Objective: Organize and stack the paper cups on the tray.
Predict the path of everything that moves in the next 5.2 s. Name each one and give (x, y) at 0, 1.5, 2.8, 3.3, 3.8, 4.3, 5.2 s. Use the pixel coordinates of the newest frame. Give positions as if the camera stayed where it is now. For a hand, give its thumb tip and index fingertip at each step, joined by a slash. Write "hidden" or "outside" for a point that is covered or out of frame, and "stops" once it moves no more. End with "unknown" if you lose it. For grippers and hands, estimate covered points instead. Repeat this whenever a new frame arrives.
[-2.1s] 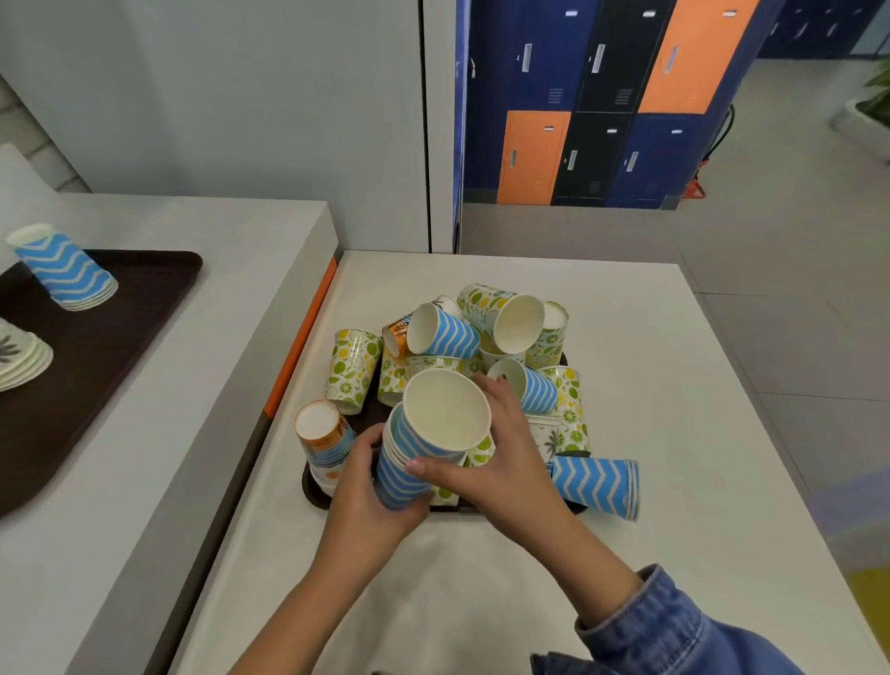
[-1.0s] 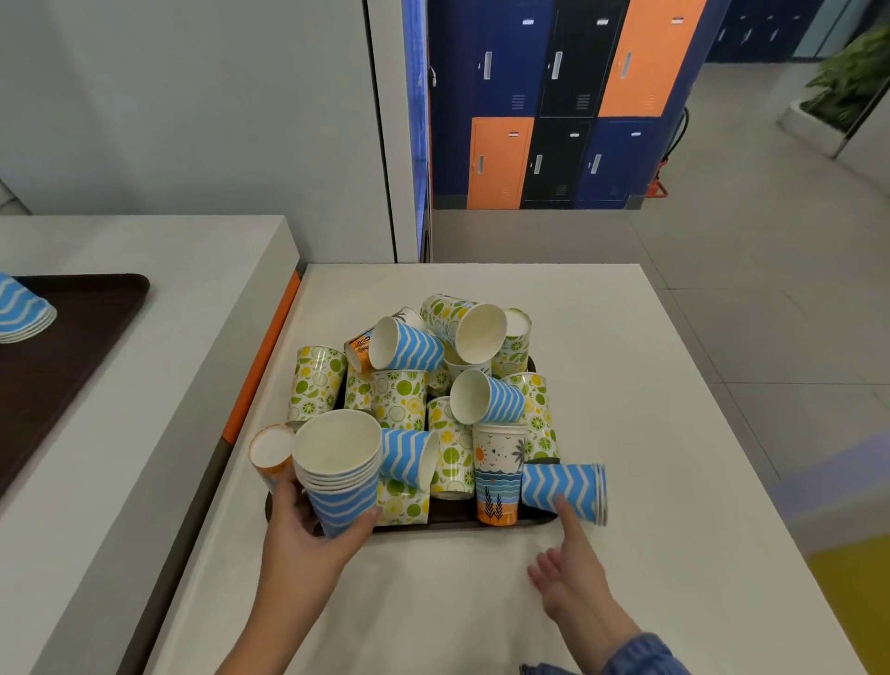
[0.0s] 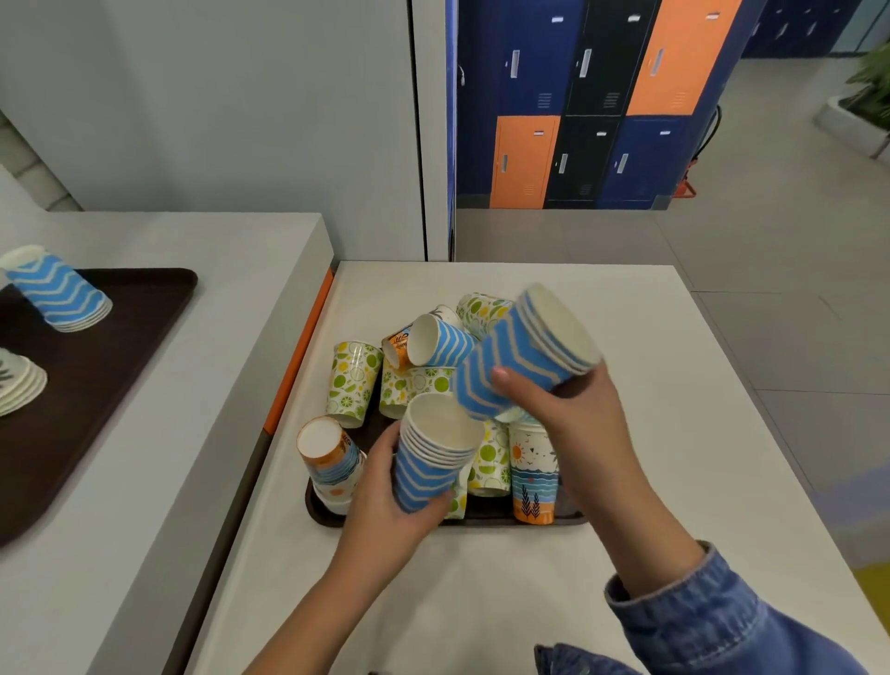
stack of blue wavy cups: (432, 451) (260, 355) (311, 378) (329, 373) (365, 418) (379, 426) (384, 416)
green citrus paper cup: (395, 391) (395, 391) (360, 344) (379, 311) (412, 292) (472, 271) (550, 274)
green citrus paper cup: (484, 313) (484, 313) (484, 313) (484, 313) (484, 313) (484, 313) (442, 264)
left hand: (451, 494)/(423, 425) (290, 385)/(242, 344) (325, 406)/(305, 372) (319, 403)/(315, 358) (341, 391)/(384, 375) (360, 400)/(399, 405) (441, 282)/(430, 242)
right hand: (488, 381)/(524, 333) (338, 389)/(324, 369) (361, 368)/(358, 309) (370, 338)/(390, 285) (401, 318)/(431, 270) (462, 285)/(500, 252) (538, 299)/(562, 273)

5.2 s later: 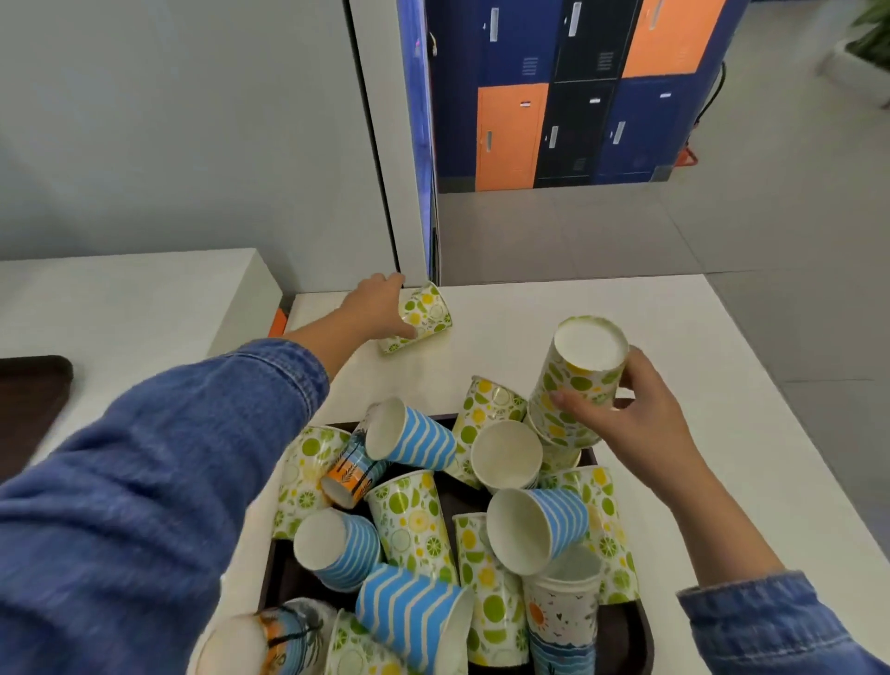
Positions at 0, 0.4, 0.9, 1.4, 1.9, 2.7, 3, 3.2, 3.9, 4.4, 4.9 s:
green citrus paper cup: (577, 380) (556, 393) (557, 413) (575, 451) hidden hidden hidden hidden hidden hidden hidden
green citrus paper cup: (416, 317) (428, 314) (461, 275) (668, 416) (643, 435) (613, 476) (613, 476) (613, 476) (613, 476) hidden hidden
green citrus paper cup: (601, 533) (601, 533) (601, 533) (601, 533) (608, 534) (641, 528) (657, 519) (675, 510) (605, 395) (563, 432) (557, 434)
green citrus paper cup: (483, 418) (483, 418) (483, 418) (483, 418) (483, 418) (483, 418) (483, 418) (486, 414) (477, 408) (469, 391) (493, 331)
left hand: (416, 336)/(400, 280) (403, 354)/(392, 313) (428, 305)/(420, 243) (577, 378)/(605, 292) (586, 407)/(605, 340) (516, 395)/(505, 344) (490, 403)/(463, 374) (508, 404)/(474, 358) (504, 409)/(471, 388) (496, 393)/(466, 369) (529, 352)/(494, 270)
right hand: (553, 393)/(585, 344) (535, 424)/(559, 371) (541, 436)/(560, 387) (605, 530)/(626, 500) (586, 539)/(612, 521) (634, 546)/(667, 509) (644, 541)/(679, 493) (660, 536)/(705, 477) (597, 400)/(593, 319) (552, 433)/(536, 366) (543, 464)/(581, 350)

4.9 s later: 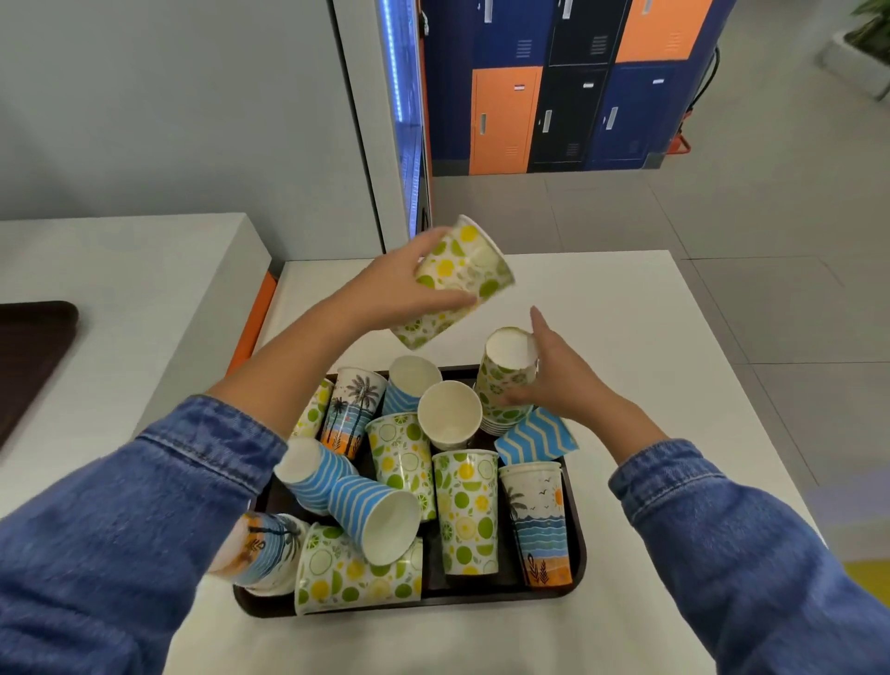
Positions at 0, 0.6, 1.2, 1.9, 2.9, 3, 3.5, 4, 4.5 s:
green citrus paper cup: (506, 373) (510, 402) hidden hidden hidden hidden hidden hidden hidden
green citrus paper cup: (452, 281) (509, 346) (502, 375) stops
blue wavy paper cup: (374, 518) (374, 518) (374, 518) (378, 520) (305, 480) (308, 483) (300, 484) hidden hidden
blue wavy paper cup: (537, 438) (537, 438) (537, 438) (537, 438) (506, 452) (507, 452) (549, 437) (270, 441) (283, 478)
left hand: (475, 293)/(451, 224) (518, 360)/(537, 345) (446, 369)/(503, 345) (358, 526)/(385, 478) (279, 484)/(314, 426) (288, 497)/(323, 425) (305, 500)/(331, 404) (258, 364)/(253, 331) (327, 331)/(331, 317)
right hand: (494, 401)/(534, 304) (544, 419)/(593, 348) (522, 486)/(527, 444) (561, 472)/(551, 454) (538, 442)/(503, 427) (540, 440)/(497, 424) (576, 431)/(523, 403) (263, 474)/(282, 386) (285, 498)/(319, 391)

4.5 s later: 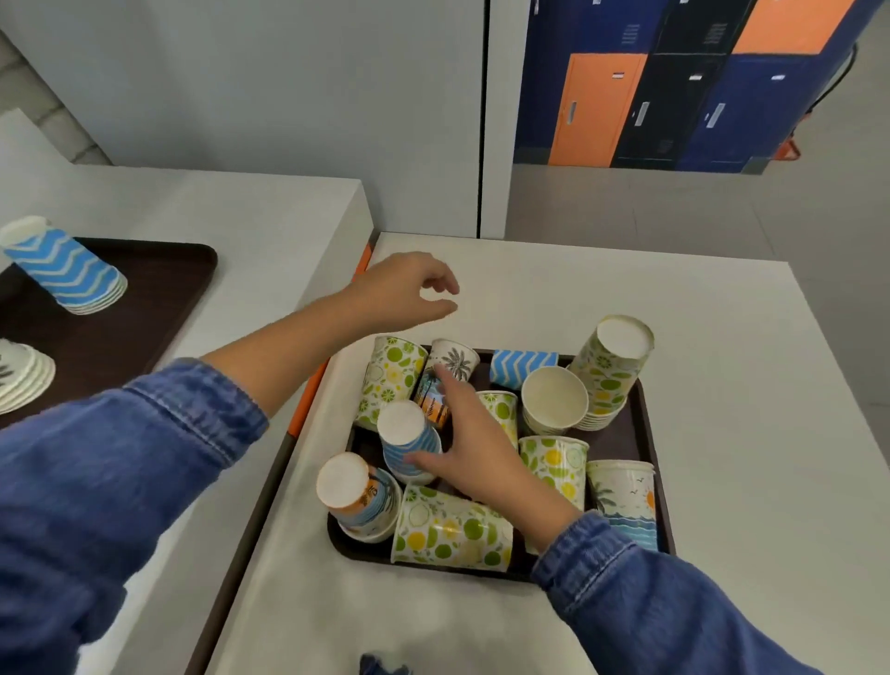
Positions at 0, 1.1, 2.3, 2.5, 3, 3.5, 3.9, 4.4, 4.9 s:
blue wavy paper cup: (523, 367) (416, 367) (397, 422) (395, 429) (395, 429) (395, 429) (395, 429) hidden hidden
beach print paper cup: (624, 504) (615, 508) (346, 490) (354, 502) (362, 493) (362, 493) (362, 493) hidden hidden
beach print paper cup: (444, 379) (444, 379) (444, 379) (444, 379) (430, 391) (442, 381) (431, 295) (341, 486) (365, 502)
green citrus paper cup: (389, 380) (389, 380) (389, 380) (389, 380) (380, 382) (386, 373) (323, 320) (268, 282) (627, 291)
left hand: (454, 301)/(456, 288) (407, 383)/(416, 319) (248, 381)/(241, 346) (303, 371)/(298, 354) (384, 391)/(357, 381) (405, 407)/(370, 397) (345, 357)/(299, 318) (310, 293)/(235, 231) (640, 287)/(620, 186)
right hand: (400, 453)/(435, 358) (589, 534)/(644, 484) (340, 481)/(309, 441) (346, 522)/(315, 465) (445, 380)/(414, 367) (440, 390)/(421, 377) (414, 324)/(441, 263) (318, 519)/(340, 445) (500, 458)/(515, 414)

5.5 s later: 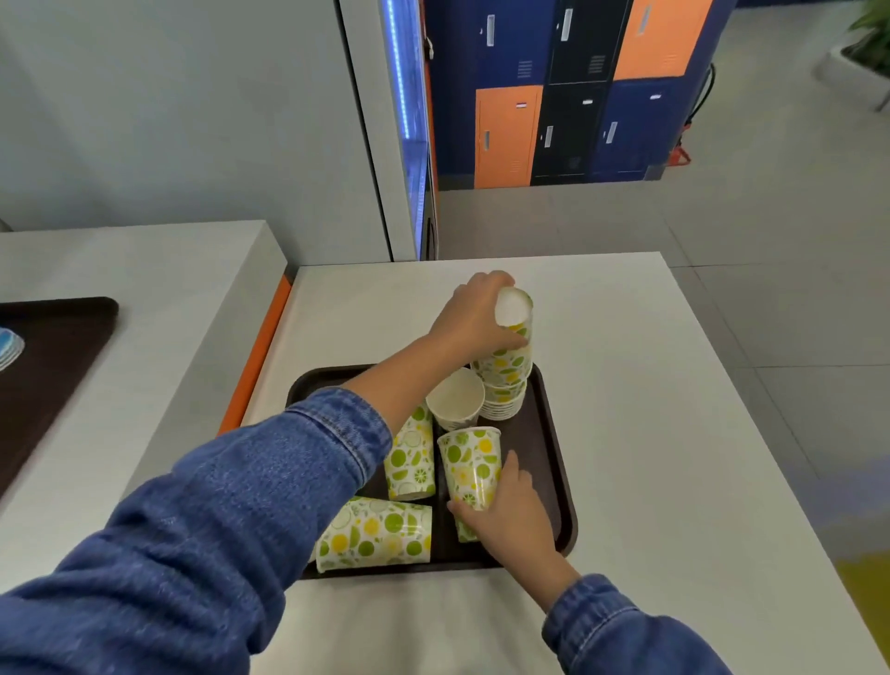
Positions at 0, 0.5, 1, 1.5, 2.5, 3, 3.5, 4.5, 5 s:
green citrus paper cup: (506, 337) (505, 348) (501, 364) hidden hidden hidden hidden hidden hidden
green citrus paper cup: (471, 476) (526, 438) (531, 292) (508, 349) (511, 393) hidden hidden hidden hidden
green citrus paper cup: (410, 454) (410, 454) (413, 442) (408, 432) (516, 341) (520, 344) (515, 371) (520, 366) hidden
green citrus paper cup: (374, 534) (374, 534) (374, 534) (374, 534) (374, 534) (374, 534) (374, 534) (453, 301) (530, 328)
left hand: (525, 339)/(511, 281) (528, 356)/(500, 294) (431, 441)/(378, 412) (431, 450)/(376, 425) (522, 347)/(557, 279) (531, 350)/(545, 280) (534, 391)/(527, 293) (482, 307)/(417, 229) (558, 342)/(532, 257)
right hand: (447, 497)/(512, 447) (525, 469)/(556, 412) (524, 294)/(541, 232) (497, 348)/(499, 302) (514, 443)/(569, 363) (515, 430)/(572, 358) (507, 415)/(565, 345) (556, 462)/(561, 441) (557, 459)/(554, 437)

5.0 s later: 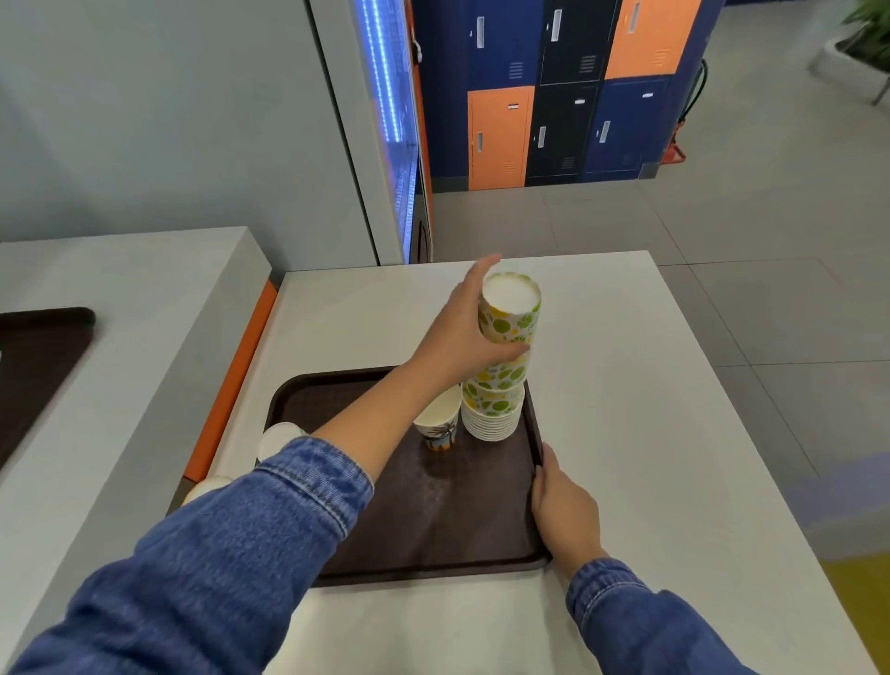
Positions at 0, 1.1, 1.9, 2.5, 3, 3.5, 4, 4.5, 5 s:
stack of blue wavy cups: (282, 441) (282, 441) (282, 441) (282, 441) (282, 441) (294, 464) (295, 463) (305, 461) (304, 459)
green citrus paper cup: (505, 331) (502, 361) stops
beach print paper cup: (438, 420) (430, 409) (172, 495) (200, 551) (213, 529) (231, 516) (231, 511) (235, 515) (245, 514)
stack of beach print cups: (206, 491) (206, 491) (206, 491) (206, 491) (222, 541) (240, 527) (241, 520) (245, 524) (254, 522)
left hand: (531, 345)/(504, 260) (197, 422)/(167, 396) (229, 560)/(126, 487) (203, 598)/(90, 525) (271, 556)/(214, 498) (278, 553)/(272, 499) (280, 543)/(279, 488) (287, 543)/(274, 490) (296, 540)/(281, 485)
right hand: (540, 464)/(538, 441) (400, 431)/(453, 408) (210, 511)/(182, 413) (226, 541)/(162, 499) (284, 476)/(296, 391) (293, 502)/(289, 453) (291, 501)/(278, 467) (304, 492)/(289, 466) (298, 489)/(291, 461)

